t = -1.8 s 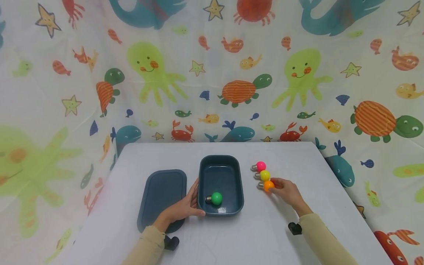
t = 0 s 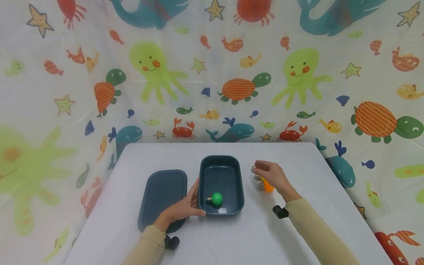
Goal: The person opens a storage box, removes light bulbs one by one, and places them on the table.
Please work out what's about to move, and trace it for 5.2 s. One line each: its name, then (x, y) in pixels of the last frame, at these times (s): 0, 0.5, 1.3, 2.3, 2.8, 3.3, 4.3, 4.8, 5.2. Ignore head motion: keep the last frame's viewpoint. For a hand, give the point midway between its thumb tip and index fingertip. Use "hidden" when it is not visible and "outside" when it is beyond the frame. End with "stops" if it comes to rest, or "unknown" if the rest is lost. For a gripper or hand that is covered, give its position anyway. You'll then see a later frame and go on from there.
green light bulb: (215, 199) (215, 199) (215, 199) (215, 199) (215, 199) (215, 199) (216, 196) (222, 190) (232, 187)
right hand: (251, 166) (242, 166) (226, 172) (214, 191) (214, 197) (213, 198) (213, 196) (219, 189) (230, 185)

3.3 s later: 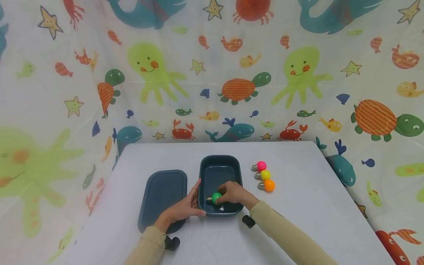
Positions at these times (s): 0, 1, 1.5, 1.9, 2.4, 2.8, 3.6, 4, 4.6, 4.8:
green light bulb: (215, 199) (216, 196) (222, 191) (232, 187) (245, 186) (253, 185) (270, 195) (272, 198) stops
right hand: (213, 198) (213, 196) (219, 189) (230, 185) (243, 185) (252, 184) (269, 195) (270, 198) stops

